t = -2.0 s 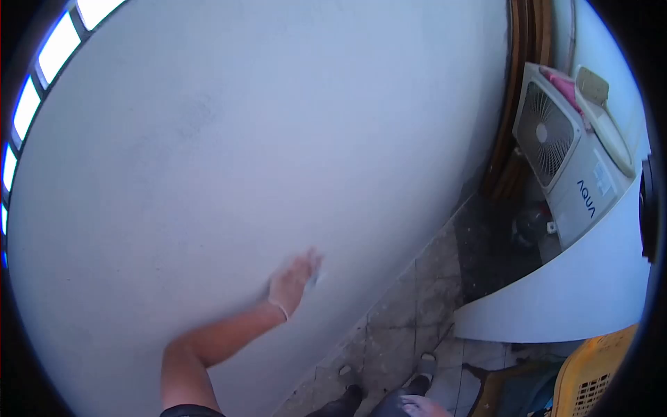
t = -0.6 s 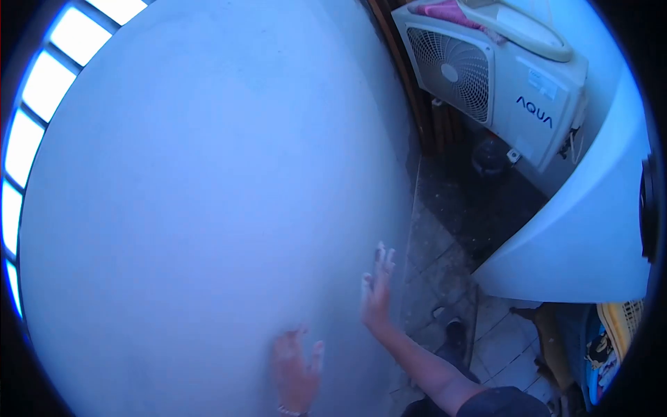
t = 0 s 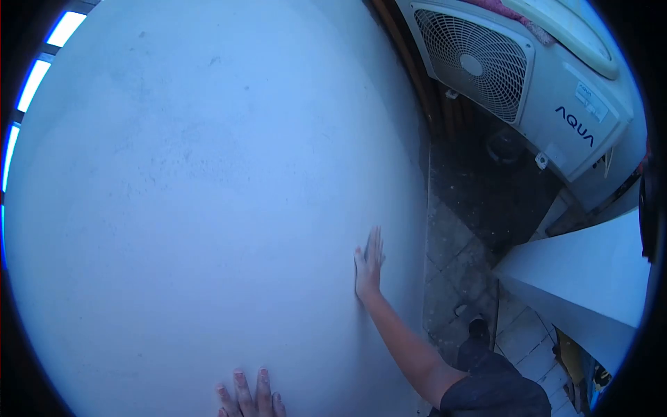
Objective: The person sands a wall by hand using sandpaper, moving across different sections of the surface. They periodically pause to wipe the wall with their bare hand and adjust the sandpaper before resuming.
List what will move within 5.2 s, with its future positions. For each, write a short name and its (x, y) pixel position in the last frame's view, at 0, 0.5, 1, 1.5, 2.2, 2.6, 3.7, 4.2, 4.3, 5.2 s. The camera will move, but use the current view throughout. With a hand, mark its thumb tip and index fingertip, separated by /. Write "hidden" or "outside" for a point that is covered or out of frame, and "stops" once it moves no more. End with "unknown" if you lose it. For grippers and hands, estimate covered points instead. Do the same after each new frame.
gray sandpaper sheet: (368, 253) (371, 221) (387, 249) (357, 217) (363, 194) (371, 244) (361, 278) (375, 242) (366, 224) (343, 287)
right hand: (355, 246)/(376, 226) (354, 227)/(373, 199) (384, 240)/(389, 229) (342, 231)/(355, 199) (351, 202)/(361, 178) (367, 239)/(376, 218) (358, 284)/(358, 261) (364, 256)/(365, 237) (357, 242)/(357, 221) (347, 307)/(341, 285)

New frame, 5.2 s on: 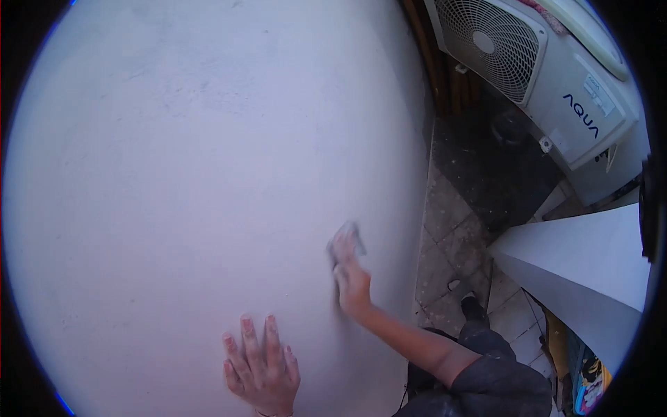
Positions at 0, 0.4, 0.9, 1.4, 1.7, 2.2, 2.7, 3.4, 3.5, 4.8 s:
gray sandpaper sheet: (346, 243) (327, 210) (329, 273) (360, 269) (330, 255) (353, 193) (370, 177) (362, 100) (368, 140) (369, 87)
left hand: (279, 347)/(266, 319) (281, 347)/(267, 321) (284, 345)/(270, 318) (292, 344)/(270, 318) (291, 343)/(273, 317) (295, 278)/(282, 242) (347, 186)/(343, 145) (347, 135)/(344, 122) (346, 127)/(343, 116) (341, 125)/(338, 118)
right hand: (349, 264)/(345, 240) (332, 241)/(325, 210) (337, 278)/(326, 256) (356, 280)/(354, 256) (338, 278)/(329, 253) (350, 215)/(344, 187) (366, 194)/(357, 169) (366, 128)/(357, 102) (372, 149)/(362, 124) (371, 99)/(360, 79)

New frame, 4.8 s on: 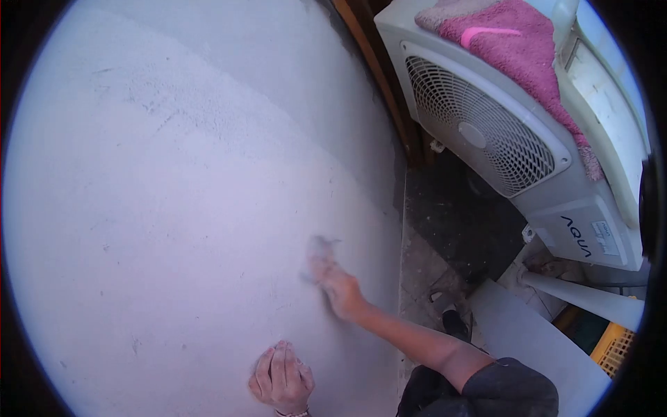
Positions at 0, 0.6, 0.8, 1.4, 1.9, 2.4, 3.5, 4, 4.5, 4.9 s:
gray sandpaper sheet: (320, 260) (351, 219) (299, 170) (195, 349) (211, 382) outside outside outside (301, 350) (405, 290)
left hand: (290, 362)/(287, 348) (293, 366)/(291, 354) (297, 371)/(292, 359) outside outside outside outside unknown
right hand: (323, 273)/(307, 254) (343, 234)/(341, 217) (304, 209)/(292, 179) (220, 350)/(177, 346) (228, 381)/(200, 384) outside outside outside (321, 377)/(311, 366) (409, 314)/(406, 304)

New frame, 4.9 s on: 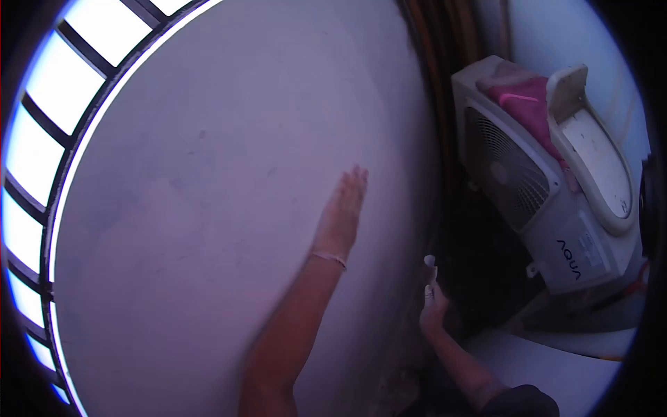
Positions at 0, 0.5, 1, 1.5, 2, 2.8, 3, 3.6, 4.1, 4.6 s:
gray sandpaper sheet: (429, 267) (324, 277) (104, 160) (246, 265) (302, 276) (181, 207) (127, 191) (231, 266) (216, 251) (207, 244)
left hand: (349, 207)/(362, 175) (210, 308)/(222, 259) (107, 311)/(84, 254) (114, 296)/(91, 244) (121, 301)/(90, 245) (117, 308)/(84, 249) (109, 308)/(84, 253) (110, 307)/(87, 257) (109, 298)/(88, 251) (111, 298)/(91, 249)
right hand: (429, 287)/(427, 281) (331, 304)/(322, 279) (122, 238)/(84, 199) (244, 301)/(209, 281) (294, 299)/(270, 295) (196, 289)/(169, 244) (138, 249)/(121, 191) (217, 284)/(243, 279) (212, 260)/(231, 274) (199, 252)/(217, 264)

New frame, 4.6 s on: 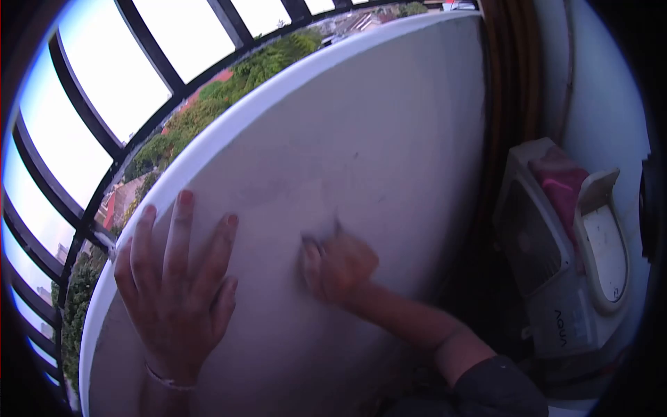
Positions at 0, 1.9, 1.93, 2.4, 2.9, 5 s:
gray sandpaper sheet: (321, 245) (403, 201) (408, 185) (449, 203) (440, 121) (423, 285)
right hand: (313, 250)/(324, 263) (395, 195)/(401, 164) (403, 179)/(408, 148) (459, 185)/(458, 173) (423, 118)/(428, 89) (415, 282)/(421, 272)

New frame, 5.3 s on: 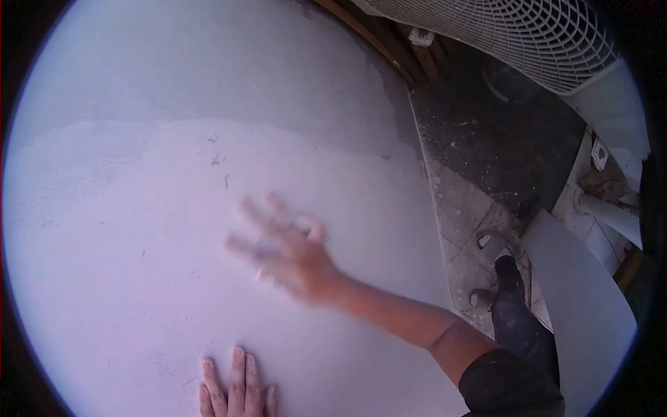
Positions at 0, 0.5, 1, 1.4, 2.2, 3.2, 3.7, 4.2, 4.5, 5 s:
gray sandpaper sheet: (283, 248) (298, 234) (366, 190) (403, 181) (343, 257) (411, 224) (405, 223) (353, 272) (380, 252) (432, 262)
left hand: (267, 386)/(246, 355) (282, 381)/(256, 349) (281, 375)/(258, 345) (291, 368)/(261, 341) (307, 373)/(287, 347) (385, 367)/(373, 346) (389, 388)/(395, 373) (388, 400)/(396, 387) (391, 403)/(395, 386) (374, 372)/(372, 355)
right hand: (267, 258)/(236, 231) (298, 244)/(285, 212) (346, 188)/(348, 168) (393, 172)/(385, 173) (331, 261)/(324, 234) (404, 217)/(404, 210) (394, 226)/(393, 211) (356, 271)/(347, 253) (365, 256)/(362, 231) (428, 250)/(424, 246)

